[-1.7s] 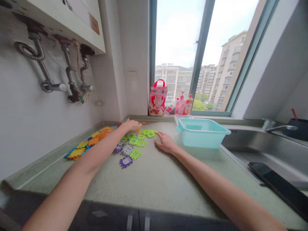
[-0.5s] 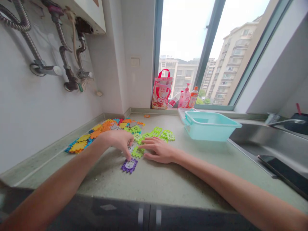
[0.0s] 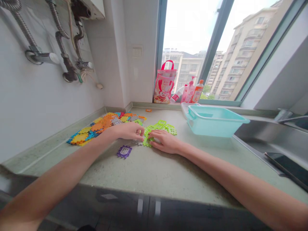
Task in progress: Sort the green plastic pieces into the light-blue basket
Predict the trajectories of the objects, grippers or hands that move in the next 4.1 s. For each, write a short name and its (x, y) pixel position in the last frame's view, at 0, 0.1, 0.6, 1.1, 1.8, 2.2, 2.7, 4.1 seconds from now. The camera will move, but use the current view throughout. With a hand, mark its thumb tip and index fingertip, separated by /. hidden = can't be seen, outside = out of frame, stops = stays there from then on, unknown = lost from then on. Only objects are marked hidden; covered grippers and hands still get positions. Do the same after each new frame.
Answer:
gray plastic grid piece: (134, 141) (134, 141) (134, 141) (134, 141) (134, 141) (134, 141) (134, 141) (129, 133)
left hand: (144, 139)/(139, 137) (141, 141)/(136, 139) (131, 123)/(130, 121) (129, 120)/(129, 120) (135, 118)/(136, 115) (144, 127)/(140, 122) (139, 124)/(138, 121) (128, 140)/(134, 129)
right hand: (150, 143)/(147, 141) (151, 143)/(148, 141) (147, 145)/(142, 136) (149, 142)/(145, 135) (150, 139)/(148, 129) (151, 140)/(147, 129) (150, 139)/(146, 130) (150, 141)/(146, 135)

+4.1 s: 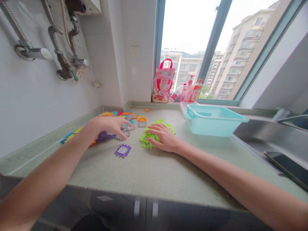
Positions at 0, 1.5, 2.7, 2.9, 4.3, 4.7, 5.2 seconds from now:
green plastic grid piece: hidden (150, 141) (150, 141) (150, 141) (150, 148) (153, 147) (154, 146)
green plastic grid piece: hidden hidden hidden hidden (163, 145) (164, 142) (156, 144)
left hand: (125, 140)/(132, 129) (150, 147)/(155, 137) (151, 136)/(154, 133) (150, 134)/(152, 127) (147, 155)/(146, 144) (151, 154)/(148, 145) (157, 156)/(150, 145)
right hand: (147, 141)/(144, 135) (173, 133)/(168, 126) (173, 134)/(170, 128) (172, 133)/(169, 127) (168, 151)/(163, 142) (169, 147)/(163, 140) (159, 153)/(155, 145)

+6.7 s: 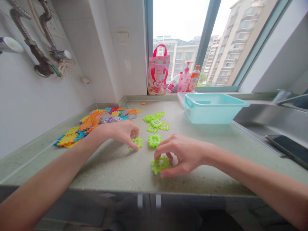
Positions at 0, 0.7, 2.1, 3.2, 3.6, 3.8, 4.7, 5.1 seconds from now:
green square window piece: (161, 165) (157, 157) stops
green square window piece: (137, 143) (156, 156) stops
bunch of green gear pieces: hidden hidden hidden hidden (172, 123) (177, 115) (172, 125) (169, 125)
left hand: (137, 150)/(134, 140) (158, 156)/(152, 141) (141, 132)/(146, 127) (152, 121)/(151, 117) (152, 121)/(150, 116) (162, 121)/(162, 121) (153, 126)/(154, 124) (153, 125)/(153, 117)
right hand: (163, 175)/(158, 165) (167, 127)/(167, 121) (175, 128)/(169, 121) (163, 124)/(162, 119) (171, 126)/(168, 121) (175, 119)/(172, 114) (170, 130)/(166, 124) (172, 131)/(166, 122)

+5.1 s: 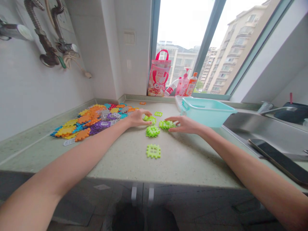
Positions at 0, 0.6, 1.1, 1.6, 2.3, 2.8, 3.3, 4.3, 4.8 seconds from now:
green square window piece: (154, 152) (154, 152) (154, 152) (154, 152) (154, 152) (154, 152) (154, 152) (153, 150) (177, 114)
green square window piece: (154, 151) (154, 151) (154, 151) (154, 151) (154, 151) (154, 151) (154, 151) (153, 149) (177, 112)
bunch of green gear pieces: (167, 124) (167, 124) (167, 124) (164, 125) (175, 126) (175, 126) (175, 127) (153, 147) (177, 111)
green plastic frame piece: (149, 119) (147, 120) (146, 117) (147, 122) (143, 120) (145, 119) (163, 102) (139, 107) (155, 125)
small green frame piece: (158, 114) (158, 114) (158, 114) (158, 114) (158, 114) (158, 114) (158, 114) (138, 109) (156, 127)
left hand: (152, 123)/(152, 116) (144, 126)/(147, 119) (143, 117)/(144, 114) (147, 125)/(148, 119) (146, 125)/(144, 119) (145, 124)/(141, 121) (163, 107)/(159, 105) (144, 110)/(137, 107) (160, 130)/(153, 125)
right hand: (169, 130)/(164, 121) (169, 125)/(165, 119) (168, 125)/(165, 120) (164, 128)/(161, 123) (175, 128)/(174, 122) (176, 133)/(172, 124) (177, 133)/(173, 123) (153, 160)/(148, 146) (174, 119)/(174, 109)

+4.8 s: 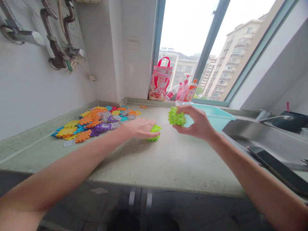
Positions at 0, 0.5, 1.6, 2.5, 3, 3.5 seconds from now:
green plastic grid piece: (154, 137) (156, 133) (162, 136) (162, 136) (162, 136) (171, 123)
green plastic grid piece: (154, 136) (156, 132) (155, 133) (204, 103) hidden hidden
green square window piece: (177, 118) (203, 107) hidden hidden hidden hidden
green square window piece: (177, 117) (203, 106) hidden hidden hidden hidden
bunch of green gear pieces: (177, 116) (203, 105) hidden hidden hidden hidden
green plastic frame piece: (155, 128) (158, 130) (153, 130) (204, 102) hidden hidden
small green frame piece: (155, 130) (157, 131) (154, 131) (204, 103) hidden hidden
left hand: (159, 134)/(153, 129) (160, 143)/(155, 133) (142, 116)/(143, 118) (150, 123)/(149, 123) stops
right hand: (174, 124)/(174, 113) (197, 110)/(202, 105) (149, 139)/(146, 123) (198, 100)/(204, 90) (166, 131)/(160, 121) (168, 126)/(164, 119)

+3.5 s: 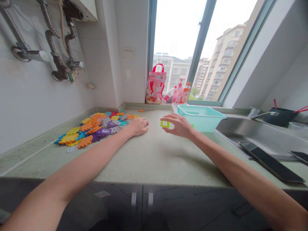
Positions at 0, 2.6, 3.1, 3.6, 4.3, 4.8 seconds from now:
left hand: (148, 127)/(148, 125) (147, 127)/(147, 125) (124, 110)/(125, 111) (119, 113)/(118, 114) (104, 119)/(101, 115) (110, 124)/(108, 117)

